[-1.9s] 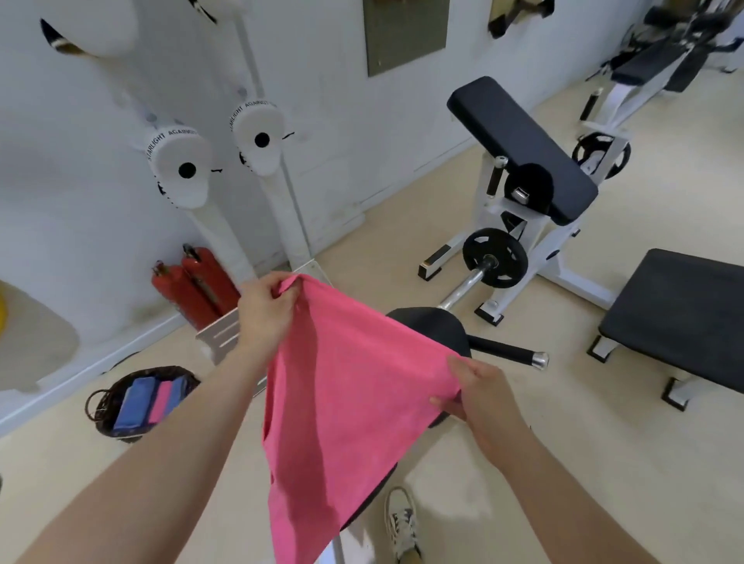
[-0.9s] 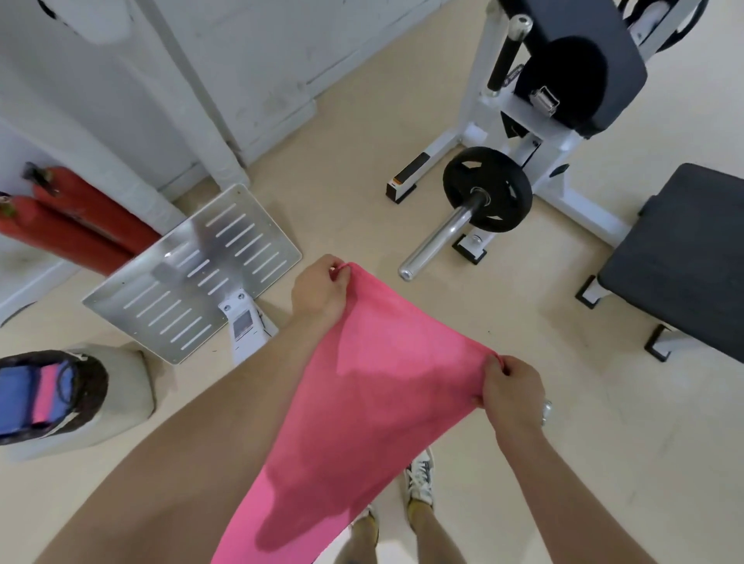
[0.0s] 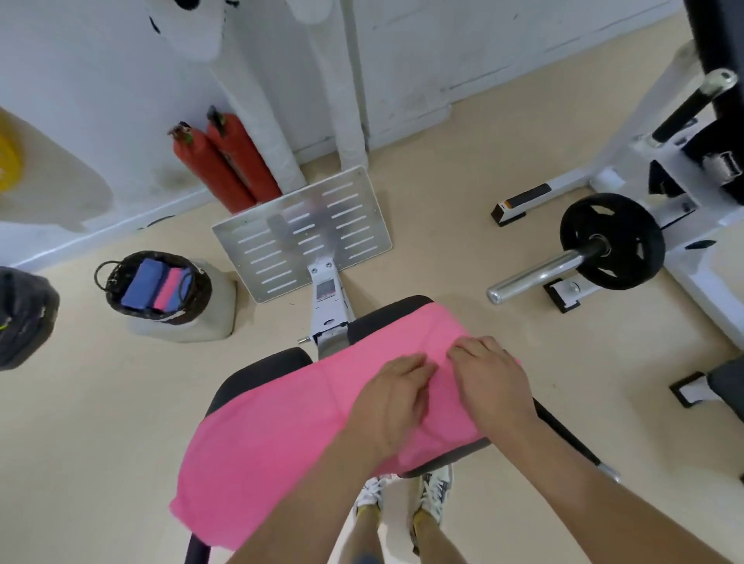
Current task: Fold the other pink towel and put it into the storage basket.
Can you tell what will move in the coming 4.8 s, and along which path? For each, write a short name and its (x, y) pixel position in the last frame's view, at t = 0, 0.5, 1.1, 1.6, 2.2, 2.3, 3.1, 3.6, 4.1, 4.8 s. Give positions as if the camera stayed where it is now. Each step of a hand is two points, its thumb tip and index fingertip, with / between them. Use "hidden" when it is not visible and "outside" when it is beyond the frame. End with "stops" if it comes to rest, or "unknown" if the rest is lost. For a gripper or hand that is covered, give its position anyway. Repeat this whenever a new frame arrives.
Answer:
pink towel: (320, 428) (353, 412) (318, 427) (303, 430) (249, 454) (255, 453) (303, 439) (428, 399) (432, 393) (439, 386)
left hand: (420, 381)/(431, 355) (163, 471)/(179, 451) (185, 461)/(196, 446) (160, 429)/(161, 436) (118, 460)/(128, 443) (116, 455)/(126, 446) (173, 378)/(176, 361) (421, 312)/(430, 312) (443, 322)/(442, 319) (441, 301)/(453, 284)
right hand: (471, 388)/(460, 372) (282, 397)/(270, 379) (201, 445)/(200, 422) (226, 460)/(205, 438) (131, 474)/(127, 450) (153, 458)/(146, 441) (404, 476)/(364, 499) (521, 367)/(504, 362) (442, 304)/(444, 320) (447, 296)/(441, 295)

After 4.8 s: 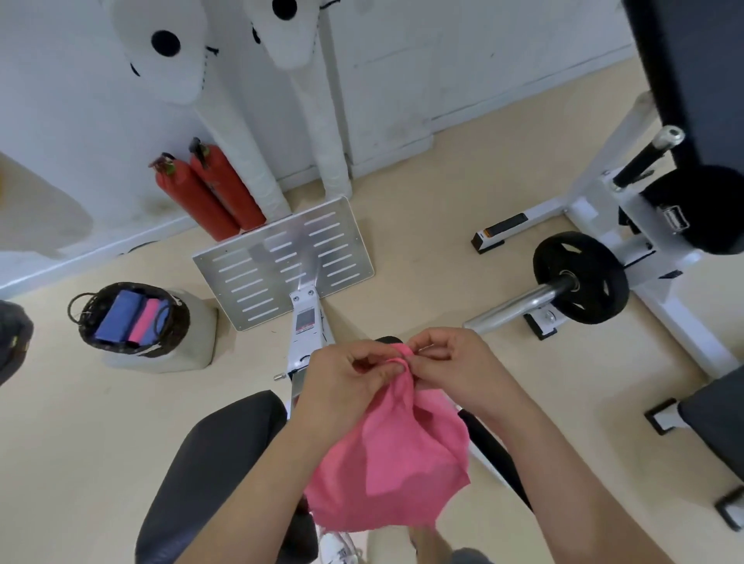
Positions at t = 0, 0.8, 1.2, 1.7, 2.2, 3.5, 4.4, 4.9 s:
pink towel: (392, 459) outside outside (248, 524) outside (248, 393) (313, 490) (300, 495)
left hand: (398, 368)/(408, 353) (350, 435)/(338, 442) (297, 520)/(262, 518) outside/(45, 494) outside (104, 517)/(136, 497) outside outside
right hand: (405, 362)/(398, 361) (336, 469)/(333, 457) (363, 446)/(342, 496) (501, 379)/(490, 400) unknown

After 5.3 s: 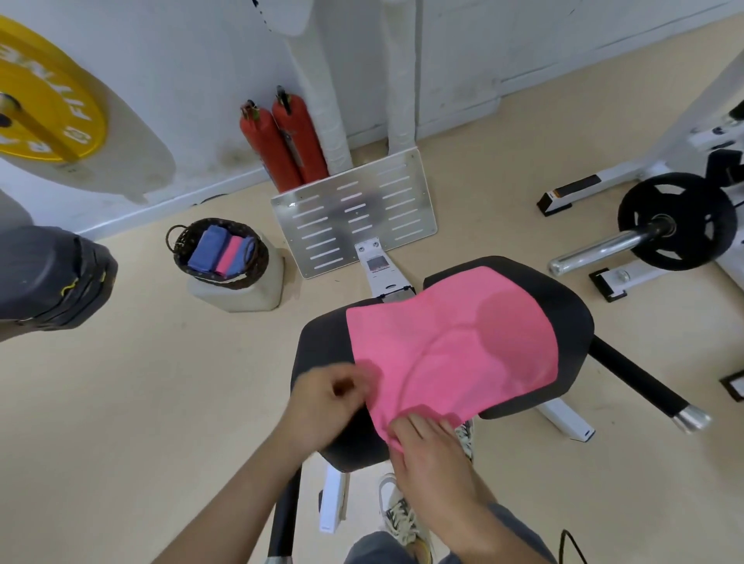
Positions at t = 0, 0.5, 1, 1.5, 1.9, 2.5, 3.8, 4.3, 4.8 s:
pink towel: (453, 347) (447, 347) (447, 346) (485, 327) (495, 327) (485, 332) (584, 259) (521, 317) (524, 310)
left hand: (362, 391)/(378, 387) (357, 313)/(354, 305) (366, 309)/(355, 308) (401, 243)/(416, 231) (474, 239)/(481, 233) (481, 262)/(481, 264) (469, 205)/(501, 195) (441, 274)/(452, 263) (453, 258)/(464, 240)
right hand: (395, 448)/(393, 447) (391, 457)/(393, 453) (405, 448)/(398, 438) (512, 395)/(511, 389) (561, 368)/(554, 364) (548, 367)/(546, 372) (682, 340)/(673, 330) (515, 417)/(518, 394) (512, 366)/(528, 370)

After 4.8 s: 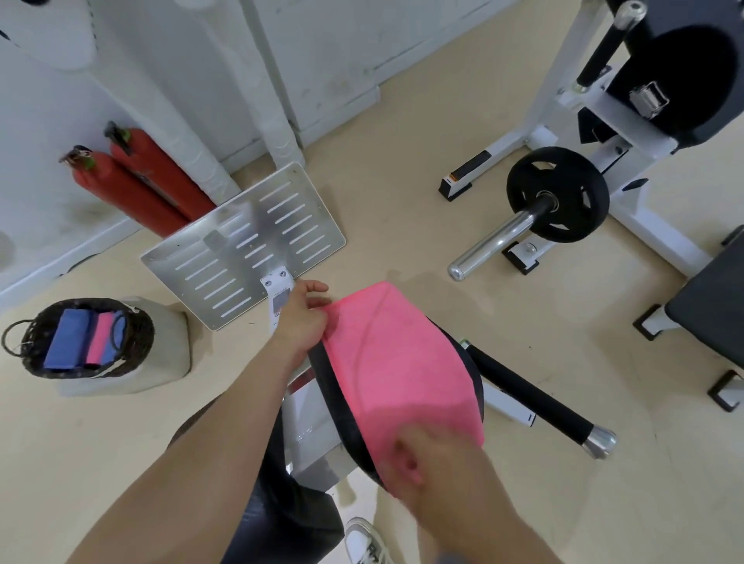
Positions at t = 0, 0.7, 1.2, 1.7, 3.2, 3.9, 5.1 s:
pink towel: (401, 374) (409, 388) (406, 386) (397, 375) (400, 394) (416, 424) (410, 407)
left hand: (320, 318)/(328, 292) (345, 320)/(334, 335) (323, 315)/(325, 317) (393, 378)/(374, 341) (425, 507)/(434, 484) (380, 408)/(376, 389) (354, 370)/(348, 369)
right hand: (386, 474)/(405, 474) (385, 292)/(389, 286) (391, 291)/(388, 288) (380, 338)/(372, 325) (459, 535)/(445, 435) (432, 374)/(425, 369) (395, 330)/(402, 330)

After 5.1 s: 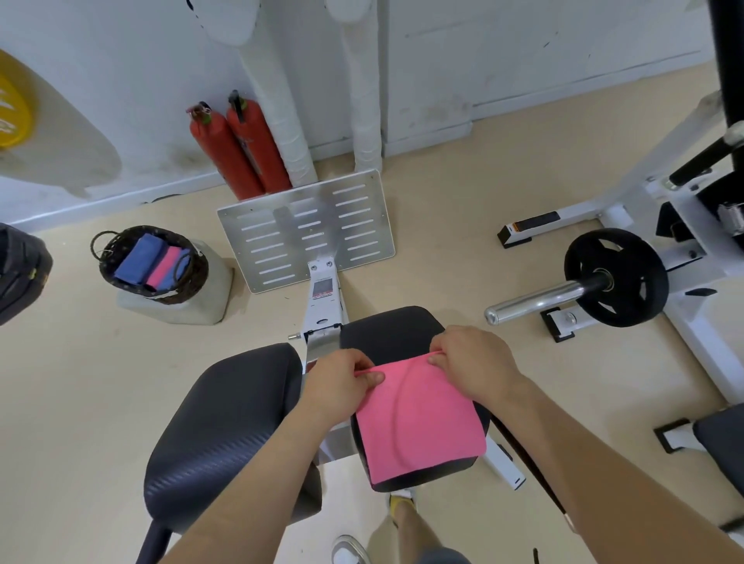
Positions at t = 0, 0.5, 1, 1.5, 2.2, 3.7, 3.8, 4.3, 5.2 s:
pink towel: (418, 419) (415, 363) (412, 369) (408, 362) (409, 349) (401, 356) (405, 357) (410, 368) hidden
left hand: (381, 369)/(375, 366) (375, 334)/(374, 324) (386, 420)/(393, 396) (393, 397)/(397, 385) (380, 336)/(365, 356) (378, 334)/(378, 332) (385, 342)/(383, 324) (369, 362)/(391, 335) unknown
right hand: (427, 348)/(432, 351) (428, 320)/(431, 318) (476, 430)/(453, 391) (453, 407)/(431, 387) (423, 324)/(428, 325) (419, 339)/(418, 351) (419, 342)/(415, 341) (424, 374)/(436, 350) unknown

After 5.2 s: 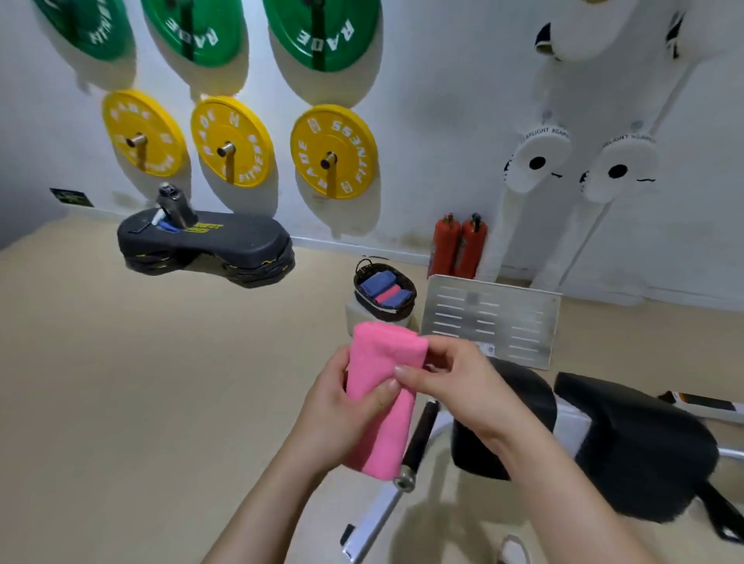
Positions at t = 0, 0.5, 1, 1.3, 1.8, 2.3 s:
pink towel: (381, 395) (220, 367) (269, 247) (314, 231) (371, 236) (389, 289)
left hand: (406, 384)/(387, 351) (206, 404)/(209, 360) (261, 251)/(257, 238) (299, 237)/(303, 233) (363, 240)/(371, 234) (377, 288)/(386, 283)
right hand: (394, 375)/(388, 352) (241, 344)/(251, 329) (267, 253)/(266, 255) (319, 232)/(319, 235) (373, 240)/(375, 233) (393, 291)/(393, 292)

